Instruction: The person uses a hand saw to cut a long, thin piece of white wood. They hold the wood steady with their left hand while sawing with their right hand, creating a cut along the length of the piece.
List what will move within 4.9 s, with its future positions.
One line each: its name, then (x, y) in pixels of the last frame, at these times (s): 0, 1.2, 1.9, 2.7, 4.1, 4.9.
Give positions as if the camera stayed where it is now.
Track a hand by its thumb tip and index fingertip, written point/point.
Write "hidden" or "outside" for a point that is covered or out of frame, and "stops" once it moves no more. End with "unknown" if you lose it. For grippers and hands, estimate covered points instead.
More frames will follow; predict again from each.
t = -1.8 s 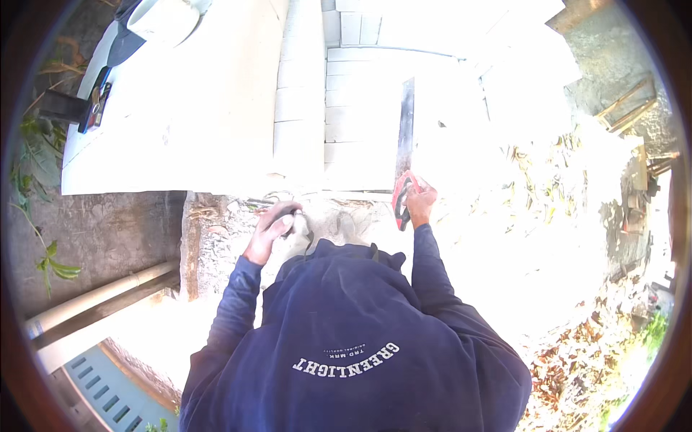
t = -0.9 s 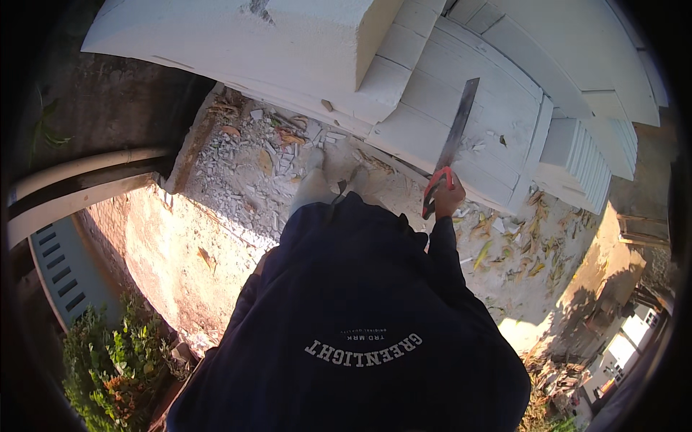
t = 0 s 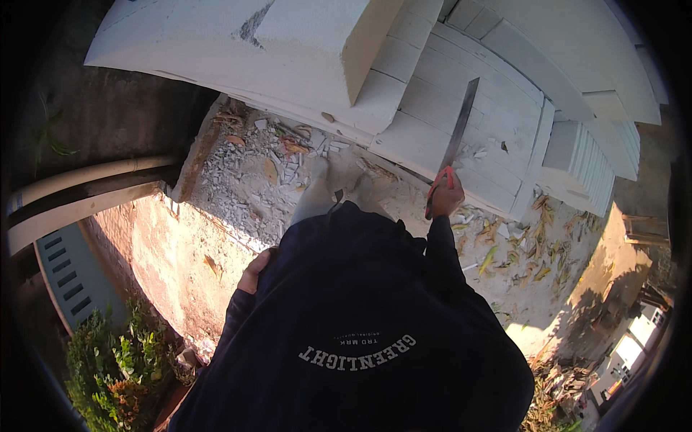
hand saw with red handle: (453, 147) (441, 117) (441, 117) (441, 117) (491, 213) (490, 134)
left hand: (270, 252)/(280, 248) (302, 220)/(289, 220) (311, 254)/(301, 244) (285, 253)/(291, 228) (253, 209)/(257, 203) (249, 220)/(247, 218)
right hand: (447, 177)/(453, 168) (316, 227)/(312, 222) (329, 230)/(326, 222) (328, 189)/(333, 185) (466, 231)/(471, 232) (478, 154)/(480, 156)

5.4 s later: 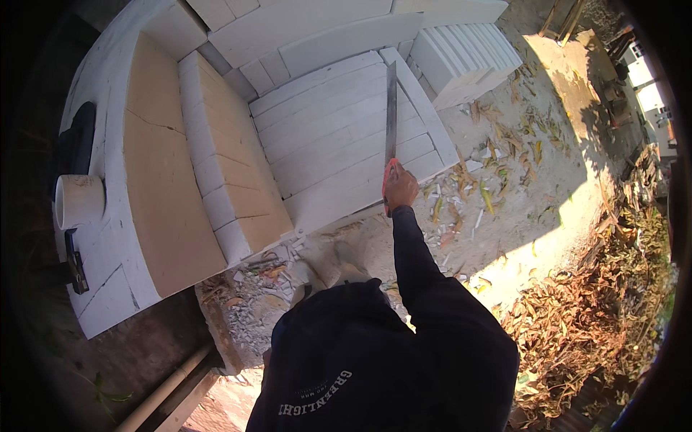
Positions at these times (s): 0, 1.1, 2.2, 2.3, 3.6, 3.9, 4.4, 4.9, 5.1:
hand saw with red handle: (390, 138) (415, 132) (411, 145) (407, 144) stops
long white block: (107, 303) (107, 303) (107, 303) (107, 303) (107, 303) (107, 303) (107, 303) (124, 293) (127, 292)
left hand: (277, 342)/(276, 343) (279, 344)/(279, 343) (246, 309)/(243, 308) (240, 307)/(236, 306) (196, 291)/(159, 297) (130, 316)/(123, 323) (95, 343)/(100, 339) (85, 312)/(85, 304) (88, 314)/(88, 307)
right hand: (393, 170)/(396, 162) (406, 150)/(410, 148) (402, 167)/(424, 161) (396, 164)/(416, 154) (268, 227)/(280, 202) (240, 228)/(247, 195) (164, 315)/(122, 297) (152, 297)/(112, 273) (156, 302)/(114, 279)

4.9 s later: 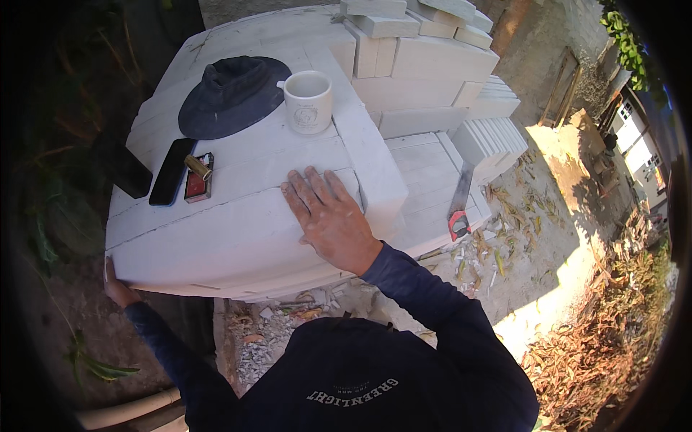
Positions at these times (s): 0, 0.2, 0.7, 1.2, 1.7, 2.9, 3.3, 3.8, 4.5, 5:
hand saw with red handle: (461, 198) (461, 198) (461, 198) (461, 198) (461, 198) (461, 198) (461, 198) (461, 200) (470, 205) (485, 222)
long white block: (227, 240) (233, 238) (237, 272) (298, 351) (390, 335) (422, 233) (425, 206) (429, 199) stops
left hand: (108, 258)/(109, 253) (110, 263)/(111, 258) (104, 296)/(110, 278) (136, 383)/(143, 361) (254, 367)/(261, 359) (385, 298)/(385, 298) (399, 269)/(400, 270) (431, 256)/(406, 244) (426, 255)/(408, 240) (429, 255)/(411, 238)
right hand: (305, 236)/(291, 184) (307, 242)/(292, 190) (323, 266)/(298, 226) (386, 335)/(360, 298) (456, 317)/(441, 288) (442, 180)/(426, 179) (437, 162)/(422, 159) (450, 225)/(457, 220) (474, 229)/(473, 231) (482, 247)/(483, 252)

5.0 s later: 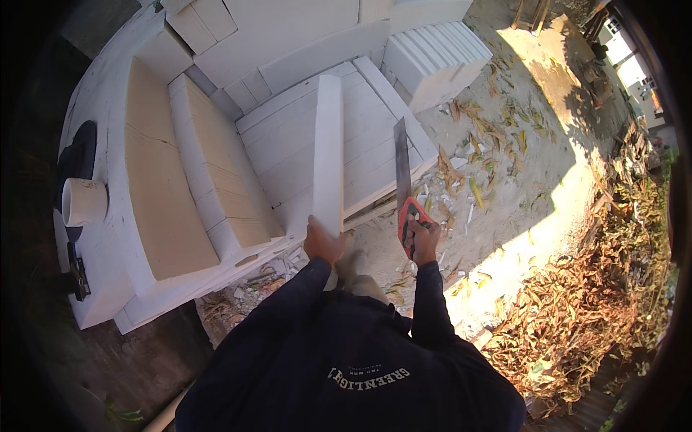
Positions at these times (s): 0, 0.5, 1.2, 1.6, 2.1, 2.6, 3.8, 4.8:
hand saw with red handle: (404, 186) (397, 187) (341, 234) (343, 239) (343, 239) (342, 239) (340, 224) (341, 220)
left hand: (342, 233)/(315, 217) (342, 199)/(325, 190) (345, 203)/(334, 192) (345, 206)/(337, 194) (345, 206)/(337, 194) (344, 207)/(337, 194) (345, 208)/(335, 194) (330, 189)/(326, 180)
right hand: (411, 216)/(412, 222) (399, 239)/(401, 240) (343, 298)/(353, 278) (342, 298)/(353, 279) (344, 300)/(355, 281) (346, 298)/(350, 285) (346, 283)/(347, 280) (347, 281)/(347, 279)

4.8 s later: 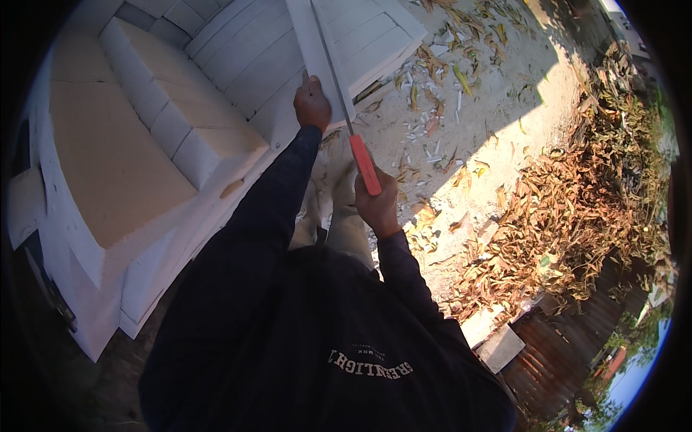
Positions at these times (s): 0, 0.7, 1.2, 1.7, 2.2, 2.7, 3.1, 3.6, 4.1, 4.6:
hand saw with red handle: (342, 97) (345, 97) (345, 109) (344, 107) (341, 95) (340, 95) (343, 100) (340, 92) (350, 118) (345, 95)
right hand: (362, 174)/(360, 173) (363, 173)/(364, 177) (364, 187)/(369, 162) (361, 185)/(366, 163) (361, 174)/(364, 151) (361, 177)/(362, 157) (365, 178)/(364, 174) (361, 172)/(361, 175) (370, 190)/(371, 198) (365, 178)/(366, 184)

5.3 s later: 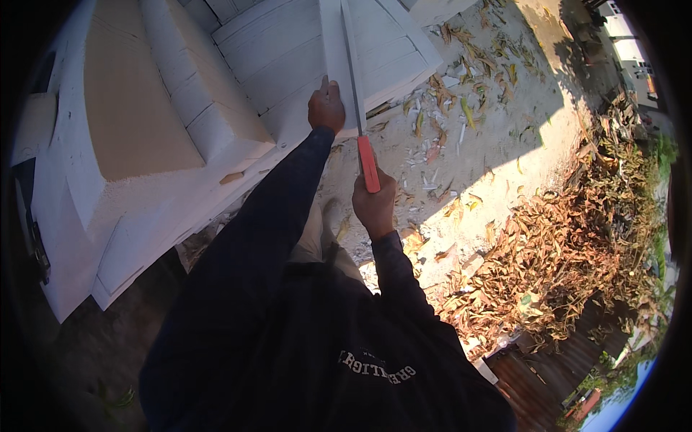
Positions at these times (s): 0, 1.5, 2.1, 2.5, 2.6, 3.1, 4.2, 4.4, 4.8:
hand saw with red handle: (356, 93) (356, 111) (357, 123) (360, 141) (355, 105) (358, 129) (359, 101) (363, 142) (365, 145)
right hand: (365, 184)/(364, 186) (363, 194)/(363, 198) (365, 205)/(364, 208) (368, 210)/(367, 209) (362, 185)/(362, 173) (367, 202)/(367, 206) (368, 181)/(369, 166) (371, 201)/(372, 207) (374, 210)/(374, 215)

